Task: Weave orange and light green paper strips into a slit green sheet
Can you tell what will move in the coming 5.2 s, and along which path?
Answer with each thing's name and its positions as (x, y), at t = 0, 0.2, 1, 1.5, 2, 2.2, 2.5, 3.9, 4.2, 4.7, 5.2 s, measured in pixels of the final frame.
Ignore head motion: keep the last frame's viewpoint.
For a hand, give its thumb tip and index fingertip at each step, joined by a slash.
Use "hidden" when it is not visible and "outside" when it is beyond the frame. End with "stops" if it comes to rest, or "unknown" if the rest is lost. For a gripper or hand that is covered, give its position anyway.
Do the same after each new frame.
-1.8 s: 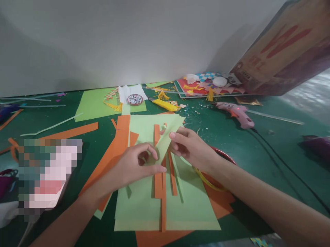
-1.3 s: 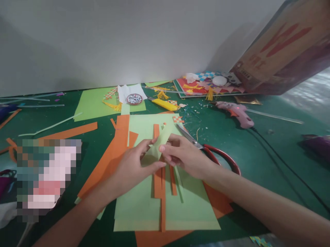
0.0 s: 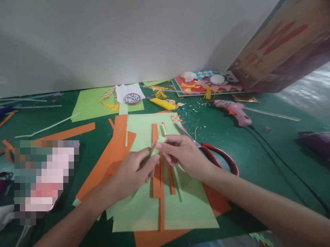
left hand: (159, 155)/(155, 169) (158, 156)/(155, 170) (157, 154)/(155, 171) (159, 156)/(153, 173) (157, 154)/(155, 171) (156, 153)/(155, 169) (156, 154)/(155, 170) (160, 156)/(155, 175) (159, 156)/(156, 175) (158, 155)/(158, 174) (160, 156)/(158, 177)
right hand: (155, 144)/(164, 156) (154, 144)/(160, 155) (156, 144)/(161, 155) (157, 143)/(165, 155) (158, 142)/(166, 152) (155, 145)/(163, 154) (155, 146)/(167, 157) (155, 145)/(170, 154) (156, 144)/(171, 153) (154, 146)/(166, 154) (155, 144)/(168, 153)

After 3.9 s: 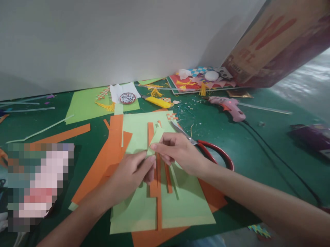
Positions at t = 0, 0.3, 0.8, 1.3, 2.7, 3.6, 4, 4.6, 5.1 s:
wide light green paper strip: (150, 152) (150, 152) (150, 151) (150, 152) (151, 151) (153, 147) (153, 146) (154, 143) (154, 143)
right hand: (148, 145)/(164, 153) (149, 144)/(165, 153) (147, 146)/(160, 153) (148, 144)/(162, 153) (146, 147)/(161, 153) (146, 149)/(164, 154) (146, 149)/(163, 154) (145, 148)/(164, 154) (145, 152)/(161, 156)

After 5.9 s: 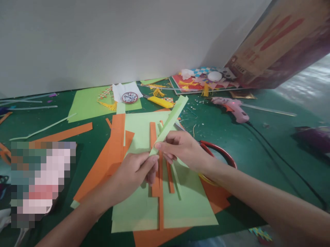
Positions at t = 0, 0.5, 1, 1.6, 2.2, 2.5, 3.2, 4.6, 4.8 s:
wide light green paper strip: (161, 137) (162, 134) (161, 134) (166, 130) (166, 128) (167, 127) (169, 124) (173, 123) (175, 122)
right hand: (150, 147)/(170, 153) (150, 148)/(169, 154) (149, 154)/(165, 157) (149, 149)/(168, 154) (148, 151)/(165, 156) (149, 151)/(166, 154) (149, 150)/(165, 154) (150, 153)/(167, 162) (151, 150)/(167, 159)

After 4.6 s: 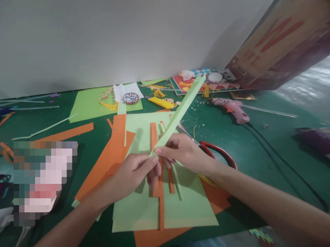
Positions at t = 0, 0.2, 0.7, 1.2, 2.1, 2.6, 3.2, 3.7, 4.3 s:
wide light green paper strip: (173, 123) (176, 122) (169, 124) (168, 126) (172, 120) (176, 119) (177, 123) (169, 134) (161, 143)
right hand: (151, 152)/(168, 162) (152, 150)/(168, 159) (152, 155)/(160, 160) (154, 153)/(160, 155) (152, 155)/(163, 157) (149, 157)/(164, 160) (155, 147)/(167, 152) (153, 153)/(161, 156) (154, 149)/(165, 153)

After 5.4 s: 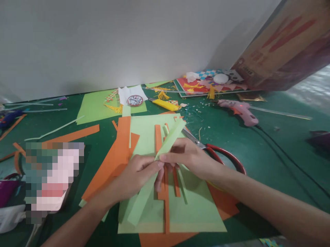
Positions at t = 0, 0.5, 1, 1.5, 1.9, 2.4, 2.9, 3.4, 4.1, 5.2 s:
wide light green paper strip: (157, 165) (152, 168) (148, 172) (160, 150) (153, 157) (154, 158) (154, 158) (155, 155) (140, 181) (140, 183)
left hand: (162, 161)/(159, 186) (162, 163)/(152, 186) (154, 155)/(156, 174) (150, 146)/(156, 169) (158, 155)/(164, 171) (159, 159)/(162, 174) (159, 159)/(159, 178) (160, 158)/(160, 175) (158, 154)/(158, 171) (157, 156)/(159, 172)
right hand: (157, 158)/(168, 162) (160, 146)/(172, 154) (150, 151)/(158, 164) (152, 154)/(159, 166) (151, 147)/(162, 159) (154, 154)/(166, 161) (152, 155)/(165, 162) (152, 154)/(166, 161) (158, 145)/(172, 152) (158, 157)/(163, 157)

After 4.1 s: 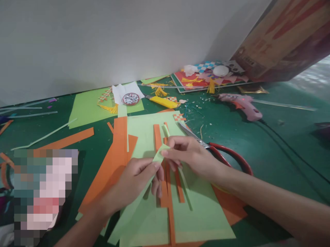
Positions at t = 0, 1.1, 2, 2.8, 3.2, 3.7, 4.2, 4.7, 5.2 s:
wide light green paper strip: (140, 196) (140, 198) (140, 199) (173, 206) (184, 205) (193, 205) (185, 194) (174, 181) (166, 174)
left hand: (159, 161)/(160, 181) (158, 163)/(162, 183) (160, 163)/(162, 183) (158, 154)/(156, 167) (159, 158)/(156, 171) (160, 161)/(160, 172) (149, 150)/(150, 163) (153, 152)/(151, 163) (153, 151)/(151, 162)
right hand: (158, 153)/(175, 159) (159, 165)/(164, 165) (176, 140)/(179, 142) (162, 161)/(166, 162) (162, 159)/(165, 161) (162, 159)/(164, 162) (166, 164)/(167, 164) stops

